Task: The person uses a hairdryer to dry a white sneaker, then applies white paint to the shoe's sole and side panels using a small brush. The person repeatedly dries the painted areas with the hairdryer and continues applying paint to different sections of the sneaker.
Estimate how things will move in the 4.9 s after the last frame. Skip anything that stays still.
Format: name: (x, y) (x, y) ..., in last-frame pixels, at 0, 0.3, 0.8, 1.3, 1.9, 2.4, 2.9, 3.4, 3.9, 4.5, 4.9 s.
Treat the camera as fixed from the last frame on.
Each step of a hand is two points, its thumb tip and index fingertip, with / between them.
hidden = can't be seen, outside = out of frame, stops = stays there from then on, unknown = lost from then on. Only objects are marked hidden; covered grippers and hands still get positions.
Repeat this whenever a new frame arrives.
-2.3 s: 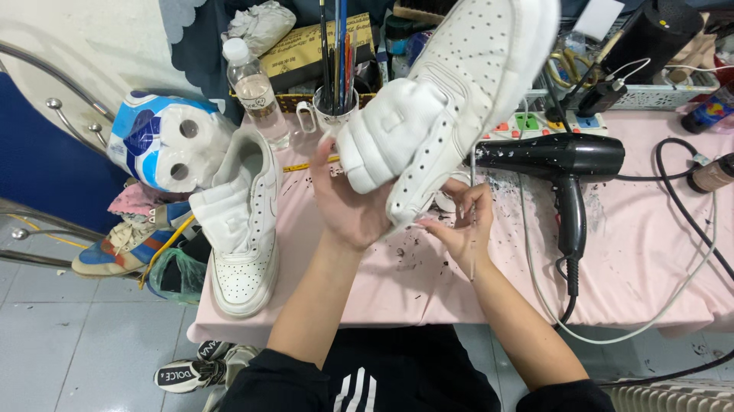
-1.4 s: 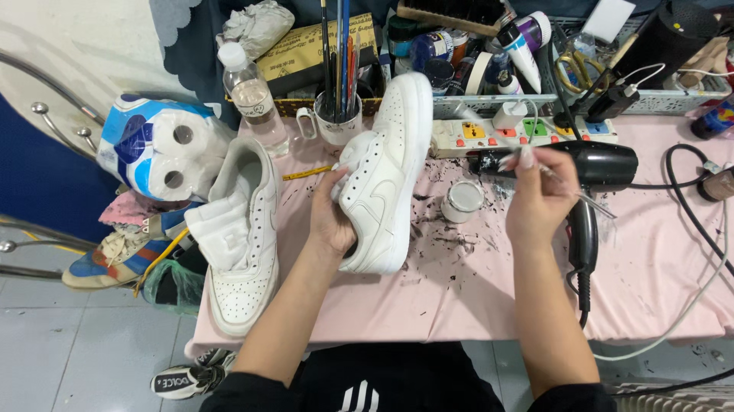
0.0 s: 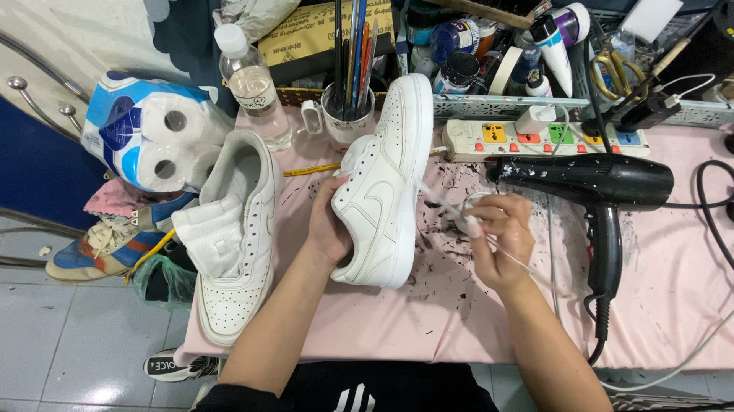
thin paintbrush: (487, 237) (485, 238) (486, 241) (494, 228) (500, 226) (483, 221) (490, 219) (485, 236) (528, 226) (523, 201) (528, 199)
right hand: (470, 222)/(478, 230) (471, 222)/(480, 229) (465, 224)/(476, 232) (486, 212)/(494, 219) (488, 210)/(496, 213) (470, 211)/(480, 215) (479, 208)/(485, 210) (470, 221)/(482, 226) (503, 209)/(508, 217) (503, 195)/(514, 197) (503, 193)/(514, 196)

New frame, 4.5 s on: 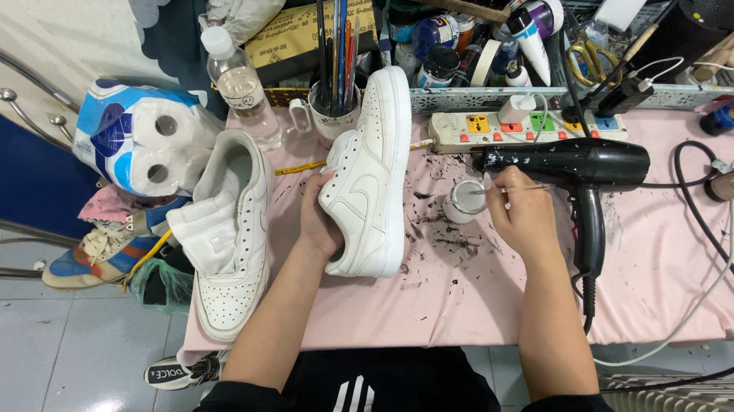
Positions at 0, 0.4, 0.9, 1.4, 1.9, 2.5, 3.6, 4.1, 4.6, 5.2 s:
thin paintbrush: (508, 190) (512, 188) (542, 180) (540, 191) (485, 235) (479, 233) (487, 233) (495, 234) (490, 239) (482, 246)
right hand: (489, 185)/(499, 187) (488, 183)/(499, 186) (523, 165)/(527, 181) (537, 178)/(541, 185) (461, 222)/(472, 227) (460, 220)/(470, 224) (468, 223)/(476, 228) (467, 223)/(476, 230) (464, 232)/(474, 239) (458, 239)/(469, 241)

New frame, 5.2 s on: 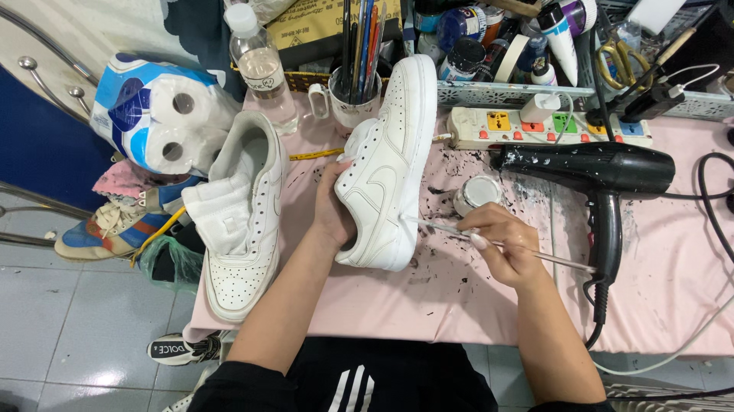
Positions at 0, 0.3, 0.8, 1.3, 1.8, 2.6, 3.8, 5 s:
thin paintbrush: (500, 244) (497, 246) (511, 216) (496, 243) (490, 240) (476, 274) (521, 186) (518, 262)
right hand: (476, 235)/(487, 238) (475, 237)/(486, 242) (486, 209)/(490, 219) (471, 232)/(484, 235) (474, 227)/(483, 232) (462, 267)/(470, 276) (501, 187)/(509, 186) (485, 253)/(491, 259)

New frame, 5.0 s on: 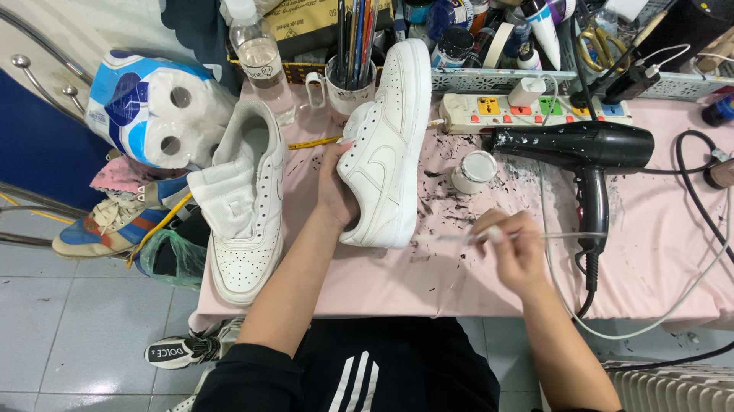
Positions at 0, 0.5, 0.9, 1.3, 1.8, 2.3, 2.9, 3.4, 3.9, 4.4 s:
thin paintbrush: (516, 236) (486, 247) (577, 188) (508, 149) (479, 143) stops
black hairdryer: (585, 145) (585, 145) (585, 145) (585, 145) (585, 145) (602, 142) (584, 126) (583, 137) (573, 159) (546, 215)
right hand: (484, 229)/(490, 234) (466, 241)/(470, 247) (563, 180)/(560, 178) (497, 173)/(488, 163) (540, 174)/(548, 153) (589, 196)/(598, 190) (570, 184)/(588, 171) (559, 182)/(584, 168) (556, 198)/(576, 182) (559, 241)/(575, 220)

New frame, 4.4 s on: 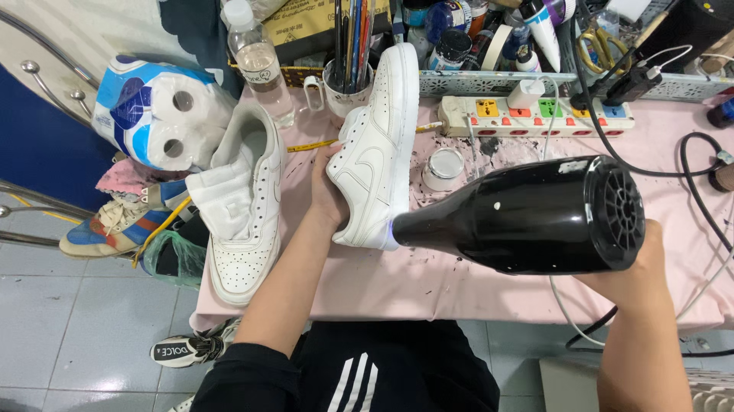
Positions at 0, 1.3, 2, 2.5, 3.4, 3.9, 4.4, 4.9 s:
black hairdryer: (539, 217) (531, 252) (567, 213) (563, 208) (580, 219) (584, 224) (561, 197) (568, 70)
left hand: (334, 145)/(365, 141) (335, 146)/(365, 142) (336, 148)/(367, 143) (337, 146)/(370, 142) (352, 152)/(368, 143) (358, 154)/(354, 133) (337, 154)/(342, 135) (346, 161)/(342, 148)
right hand: (555, 244)/(570, 223) (590, 240)/(589, 238) (581, 214)/(591, 198) (569, 224)/(589, 198) (573, 230)/(612, 191) (575, 235)/(615, 192) (553, 227)/(598, 180) (585, 129)/(611, 105)

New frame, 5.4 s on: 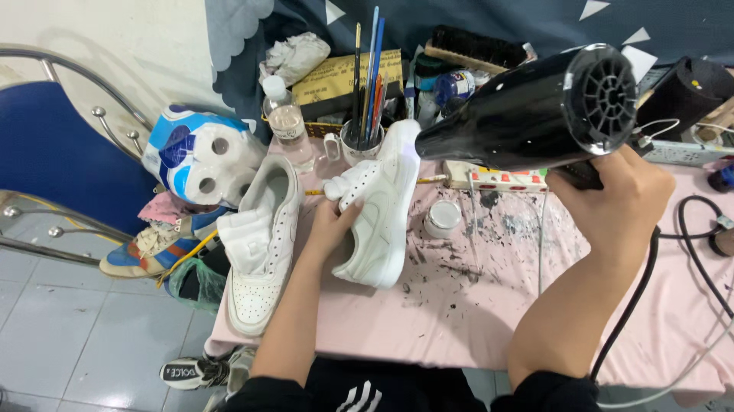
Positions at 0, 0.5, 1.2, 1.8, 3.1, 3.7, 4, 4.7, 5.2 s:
black hairdryer: (539, 111) (528, 115) (528, 113) (550, 119) (546, 149) (575, 152) (575, 173) (577, 152) (586, 127)
left hand: (359, 208)/(358, 200) (358, 210)/(338, 200) (371, 214)/(338, 186) (370, 217)/(356, 187) (369, 218)/(357, 185) (368, 222)/(357, 184) (367, 219)/(352, 181) (369, 223)/(351, 179) (375, 226)/(350, 178)
right hand: (554, 173)/(573, 152) (548, 172)/(566, 153) (544, 170)/(561, 149) (560, 175)/(574, 156) (562, 203)/(569, 178) (583, 204)/(592, 186) (586, 225)/(596, 205) (584, 200)/(595, 184) (613, 191)/(626, 177)

